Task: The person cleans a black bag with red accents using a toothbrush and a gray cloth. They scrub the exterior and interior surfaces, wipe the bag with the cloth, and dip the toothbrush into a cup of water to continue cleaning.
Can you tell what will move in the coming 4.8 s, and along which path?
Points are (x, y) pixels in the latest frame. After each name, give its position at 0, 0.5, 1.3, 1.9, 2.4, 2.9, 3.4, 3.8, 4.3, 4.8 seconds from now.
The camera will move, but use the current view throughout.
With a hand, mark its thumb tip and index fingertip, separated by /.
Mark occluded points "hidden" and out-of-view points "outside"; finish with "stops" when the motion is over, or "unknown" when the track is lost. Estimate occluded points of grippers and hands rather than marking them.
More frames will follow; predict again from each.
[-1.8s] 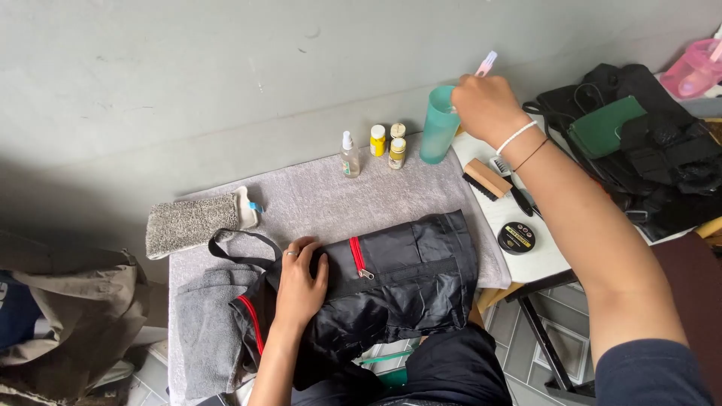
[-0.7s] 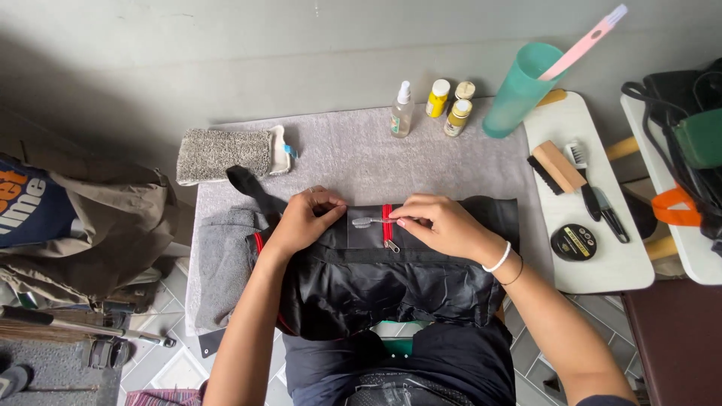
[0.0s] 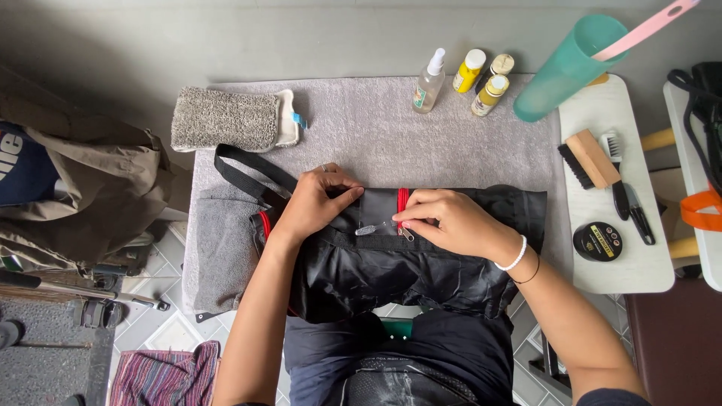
clear toothbrush: (389, 223) (391, 210) (393, 211) (401, 230) (405, 228) (410, 222) (418, 224) (421, 218) (421, 205) (419, 212)
right hand: (407, 223)/(398, 225) (407, 211)/(399, 211) (408, 216)/(398, 218) (416, 226)/(408, 228) (421, 226)/(412, 230) (427, 219)/(418, 225) (435, 222)/(427, 226) (438, 217)/(426, 222) (438, 206)/(428, 208) (436, 211)/(426, 214)

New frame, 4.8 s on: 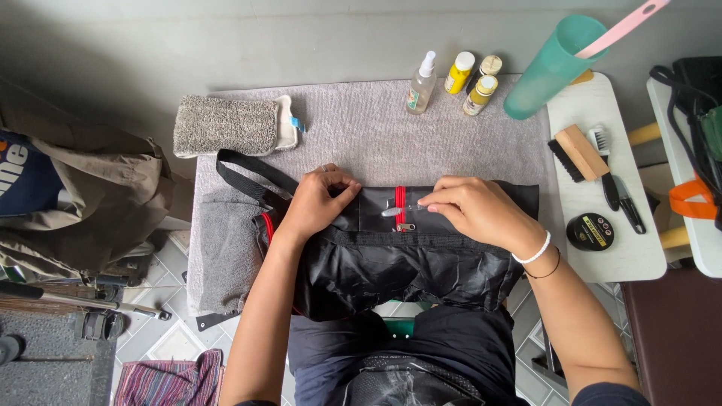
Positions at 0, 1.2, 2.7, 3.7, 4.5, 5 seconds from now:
clear toothbrush: (415, 208) (397, 195) (405, 189) (419, 190) (425, 193) (422, 206)
right hand: (431, 205)/(422, 209) (411, 196)/(407, 202) (421, 190)/(411, 193) (436, 191)/(424, 193) (442, 193)/(431, 195) (438, 206)/(428, 209)

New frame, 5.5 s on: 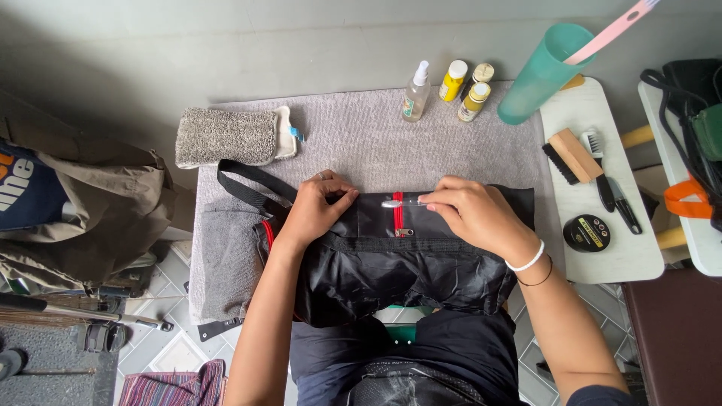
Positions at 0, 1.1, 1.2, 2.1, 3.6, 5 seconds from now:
clear toothbrush: (415, 203) (389, 224) (399, 217) (414, 217) (412, 211) (405, 202)
right hand: (432, 207)/(425, 211) (405, 223)/(394, 226) (414, 216)/(405, 221) (426, 212)/(418, 216) (426, 209)/(418, 212) (422, 204)/(412, 206)

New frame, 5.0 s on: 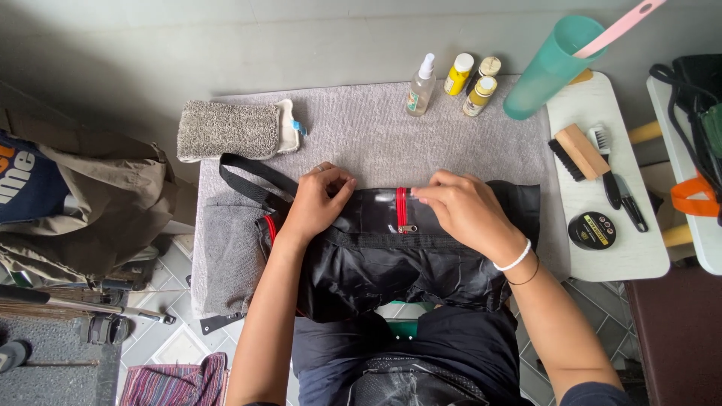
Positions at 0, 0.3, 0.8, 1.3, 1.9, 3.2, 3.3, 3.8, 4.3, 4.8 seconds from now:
clear toothbrush: (408, 196) (419, 197) (426, 211) (428, 196) (419, 191) (398, 201) (398, 199) (396, 196) (393, 192) (395, 221)
right hand: (426, 199)/(415, 201) (436, 201)/(424, 201) (442, 208)/(432, 213) (447, 199)/(435, 200) (438, 195)/(424, 196) (413, 201)/(405, 198) (414, 203)/(404, 197) (414, 199)/(402, 197) (409, 197)/(400, 197) (411, 219)/(399, 221)

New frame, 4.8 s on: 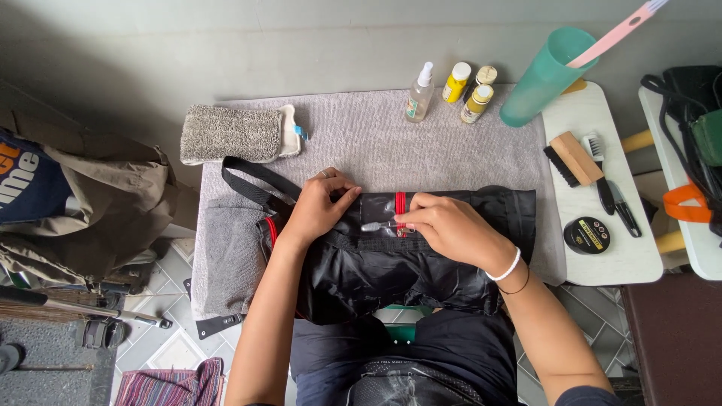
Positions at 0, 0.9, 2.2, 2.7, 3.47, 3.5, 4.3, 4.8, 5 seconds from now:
clear toothbrush: (395, 224) (415, 220) (390, 224) (391, 204) (409, 220) (410, 229) (464, 174) stops
left hand: (359, 191)/(359, 191) (359, 190)/(359, 191) (359, 189)/(358, 191) (358, 187)/(357, 192) (362, 191)/(361, 192) (362, 192)/(361, 192) (361, 193)/(359, 193) (268, 224)/(257, 206) (234, 248)/(191, 245)
right hand: (410, 223)/(399, 225) (429, 215)/(424, 221) (406, 224)/(397, 225) (410, 209)/(397, 206) (428, 220)/(418, 223) (428, 226)/(418, 230) (471, 176)/(464, 167) (454, 233)/(452, 219) (453, 231)/(452, 220)

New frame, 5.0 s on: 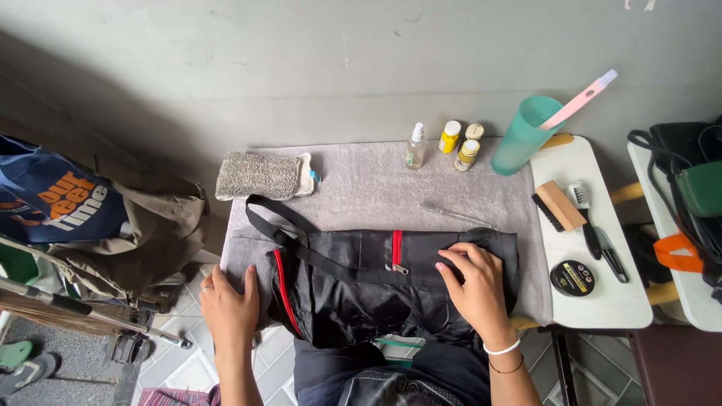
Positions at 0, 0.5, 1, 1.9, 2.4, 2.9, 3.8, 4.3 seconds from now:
gray cloth: (246, 274) (232, 279) (369, 285) (351, 257) (241, 297) (240, 294) (244, 288) (244, 288)
left hand: (251, 270)/(216, 266) (223, 280)/(211, 295) (369, 264)/(372, 226) (345, 251)/(349, 234) (228, 272)/(207, 252) (239, 270)/(207, 243) (366, 234)/(367, 222) (366, 234)/(368, 225)
right hand: (440, 265)/(439, 255) (438, 264)/(439, 255) (402, 265)/(402, 242) (406, 256)/(403, 230) (408, 256)/(403, 236) (414, 253)/(410, 243) (495, 187)/(488, 184) (461, 217)/(460, 216)

